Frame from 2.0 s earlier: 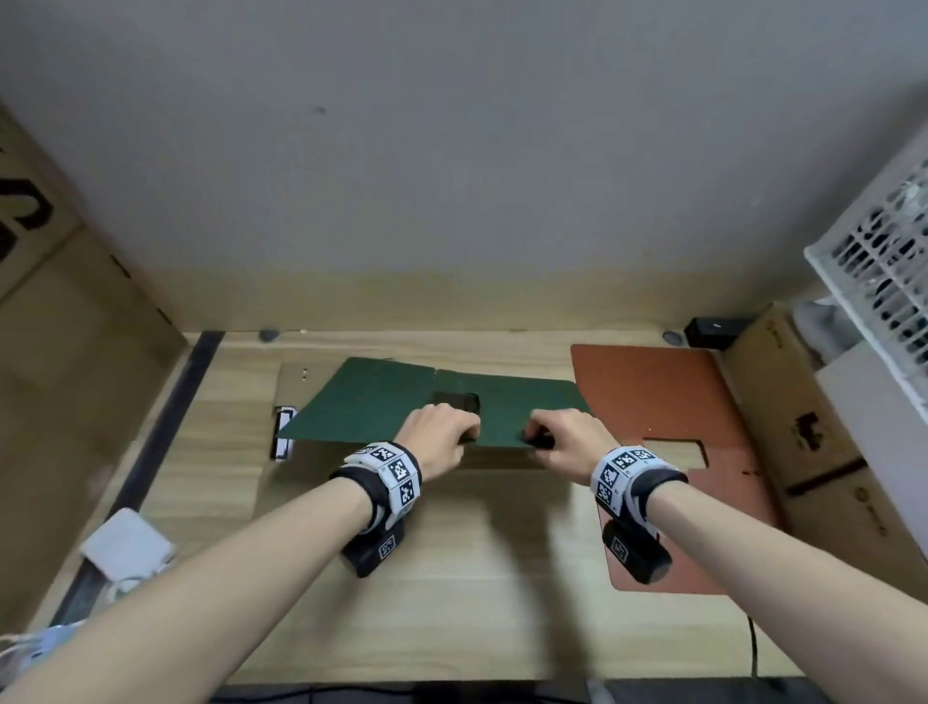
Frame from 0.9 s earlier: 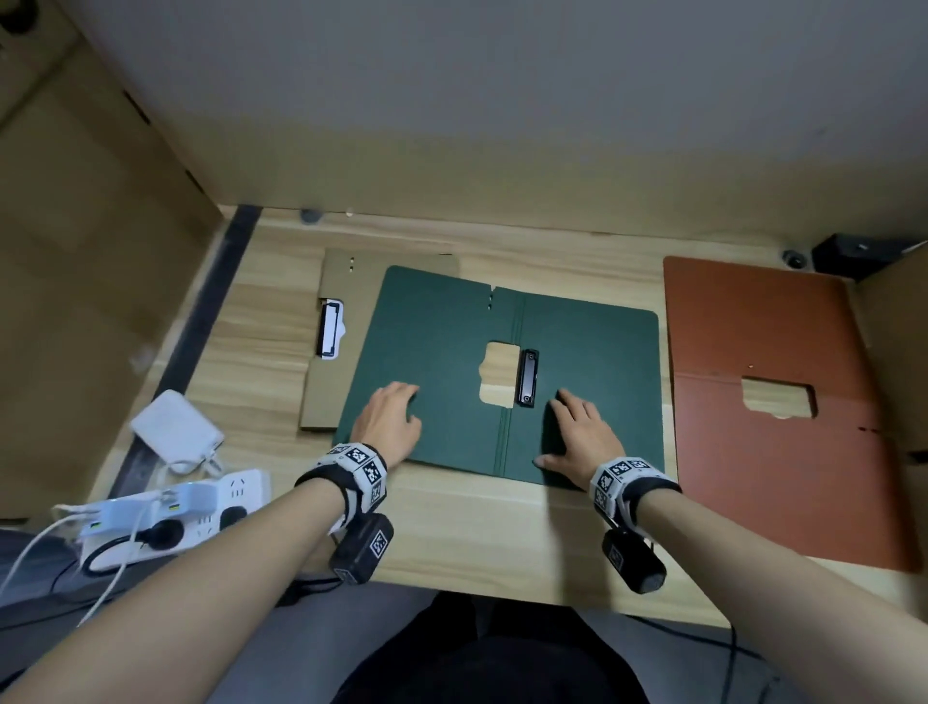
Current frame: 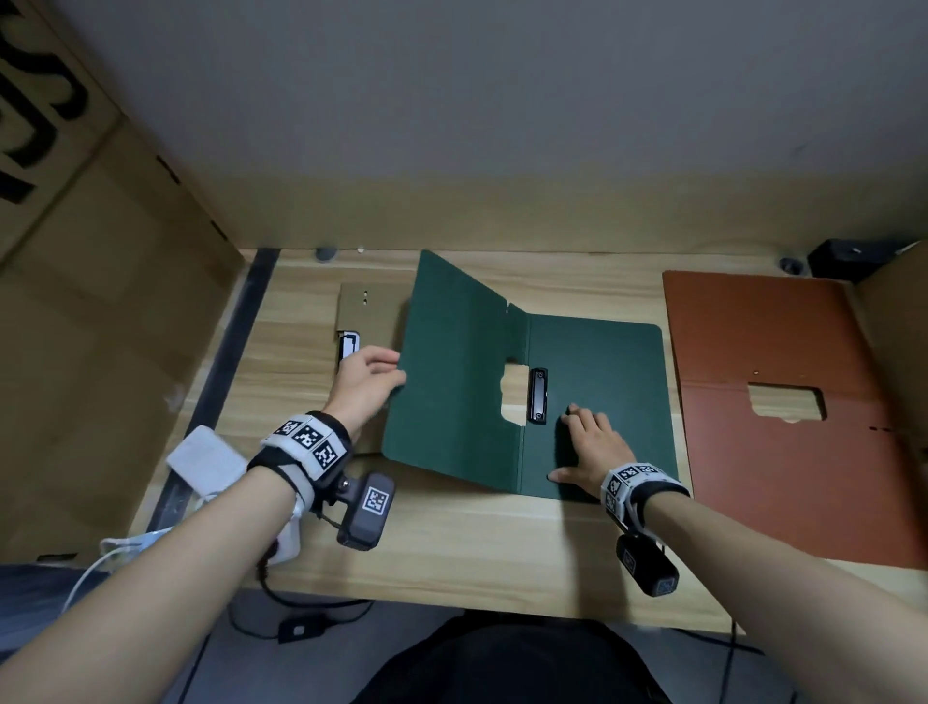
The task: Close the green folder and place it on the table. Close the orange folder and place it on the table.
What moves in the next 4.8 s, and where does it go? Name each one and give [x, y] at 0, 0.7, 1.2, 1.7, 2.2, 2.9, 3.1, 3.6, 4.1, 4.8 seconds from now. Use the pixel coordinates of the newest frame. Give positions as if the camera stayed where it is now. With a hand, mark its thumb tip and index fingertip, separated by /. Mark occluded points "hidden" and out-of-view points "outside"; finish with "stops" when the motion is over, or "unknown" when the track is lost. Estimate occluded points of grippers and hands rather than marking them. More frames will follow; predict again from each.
green folder: [522, 392] [616, 398] [605, 409] [575, 391] [425, 356] [413, 362] [438, 363] [454, 356] [410, 345] [410, 345]
orange folder: [787, 406] [787, 406] [787, 406] [787, 406] [787, 406] [787, 406] [787, 406] [787, 406] [776, 408] [675, 475]
left hand: [399, 377]/[398, 362] [586, 383]/[591, 377] [535, 459]/[520, 443] [523, 406]/[496, 403] [372, 394]/[354, 380] [364, 398]/[342, 371] [386, 395]/[369, 366] [442, 344]/[412, 309] [575, 405]/[567, 377] [613, 431]/[598, 444]
right hand: [547, 474]/[563, 414] [682, 363]/[663, 373] [666, 437]/[667, 434] [628, 411]/[644, 405] [471, 370]/[493, 359] [464, 380]/[481, 366] [487, 387]/[506, 376] [532, 388]/[564, 363] [723, 426]/[759, 405] [661, 469]/[662, 476]

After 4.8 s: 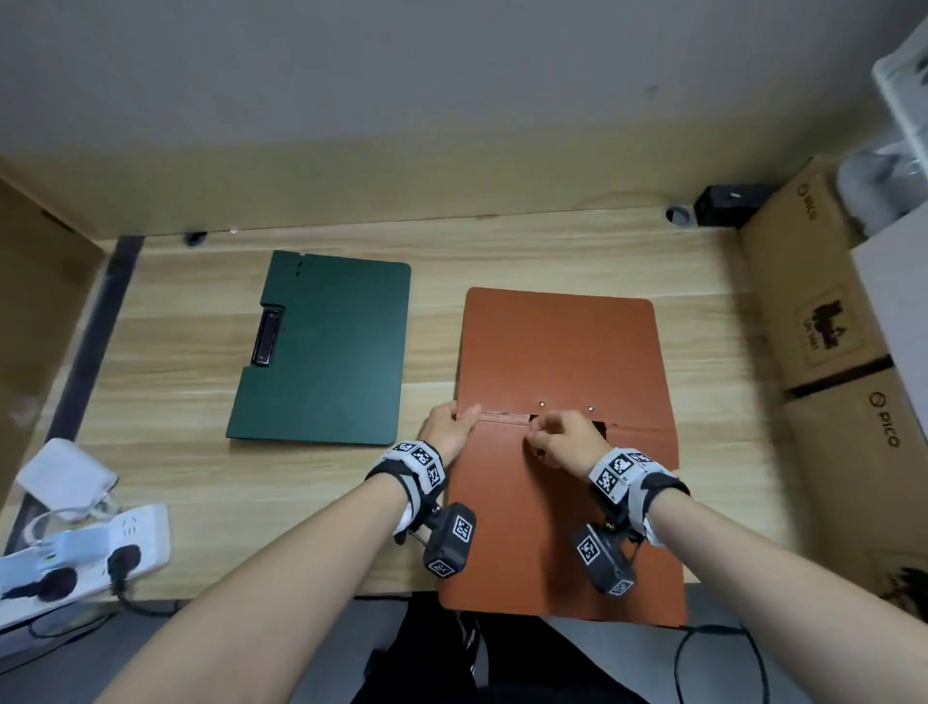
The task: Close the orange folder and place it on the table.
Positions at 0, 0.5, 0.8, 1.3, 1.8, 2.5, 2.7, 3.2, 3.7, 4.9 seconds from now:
orange folder: [563, 438] [485, 388] [498, 287] [470, 281] [443, 359] [446, 373] [447, 371] [449, 371] [475, 372] [508, 376]
left hand: [482, 404]/[476, 417] [480, 286]/[474, 303] [498, 164]/[473, 181] [391, 293]/[432, 277] [385, 444]/[412, 406] [354, 429]/[376, 422] [294, 416]/[297, 393] [290, 404]/[275, 369] [408, 337]/[380, 364] [465, 395]/[456, 395]
right hand: [530, 437]/[529, 444] [573, 271]/[563, 209] [590, 162]/[591, 94] [526, 289]/[544, 282] [494, 458]/[508, 389] [484, 440]/[497, 406] [475, 441]/[494, 392] [480, 446]/[494, 390] [506, 401]/[511, 389] [569, 386]/[579, 375]

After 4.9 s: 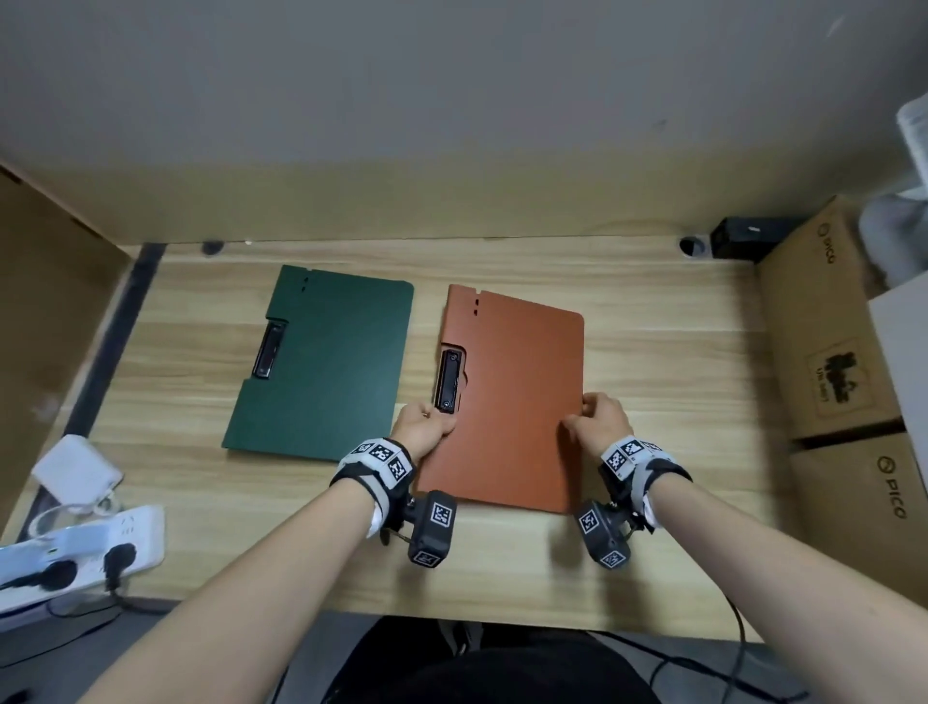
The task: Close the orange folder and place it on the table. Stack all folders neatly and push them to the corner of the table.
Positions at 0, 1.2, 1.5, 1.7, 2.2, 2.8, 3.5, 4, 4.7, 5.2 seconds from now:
orange folder: [508, 399] [323, 367] [329, 364] [330, 364] [326, 358] [320, 265] [358, 277] [343, 269] [333, 270] [334, 268]
tan folder: hidden hidden hidden hidden hidden hidden [355, 211] [341, 195] [325, 196] [325, 198]
left hand: [454, 422]/[445, 422] [261, 384]/[247, 372] [272, 382]/[253, 356] [288, 349]/[268, 342] [293, 316]/[272, 328] [268, 252]/[254, 244] [308, 290]/[283, 241] [210, 164]/[232, 168] [226, 174]/[242, 196] [233, 180]/[249, 176]
right hand: [563, 419]/[576, 406] [368, 381]/[400, 363] [371, 374]/[404, 361] [369, 372]/[403, 365] [366, 356]/[402, 356] [382, 243]/[408, 235] [422, 274]/[440, 243] [409, 270]/[433, 229] [430, 153]/[424, 174] [426, 172]/[413, 173]

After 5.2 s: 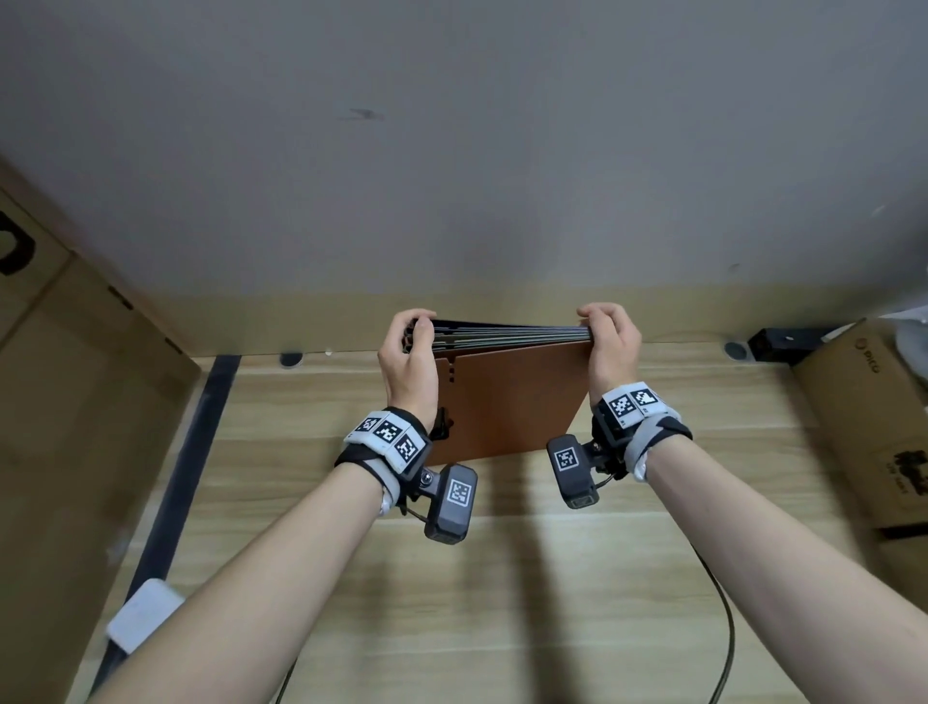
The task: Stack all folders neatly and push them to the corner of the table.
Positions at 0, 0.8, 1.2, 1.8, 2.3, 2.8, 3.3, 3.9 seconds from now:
orange folder: [508, 399] [499, 399] [505, 398] [500, 406] [473, 400] [327, 422] [275, 428] [281, 425]
tan folder: [500, 337] [496, 344] [501, 341] [493, 354] [466, 324] hidden hidden hidden
left hand: [422, 323]/[436, 320] [458, 407]/[436, 360] [456, 409]/[435, 361] [444, 428]/[423, 411] [408, 430]/[396, 396] [258, 409]/[256, 402] [214, 409]/[210, 404] [221, 411]/[223, 402]
right hand: [589, 315]/[576, 314] [610, 306]/[584, 316] [571, 423]/[568, 386] [548, 415]/[558, 404] [519, 410]/[533, 400] [374, 424]/[398, 412] [318, 428]/[347, 426] [314, 420]/[345, 423]

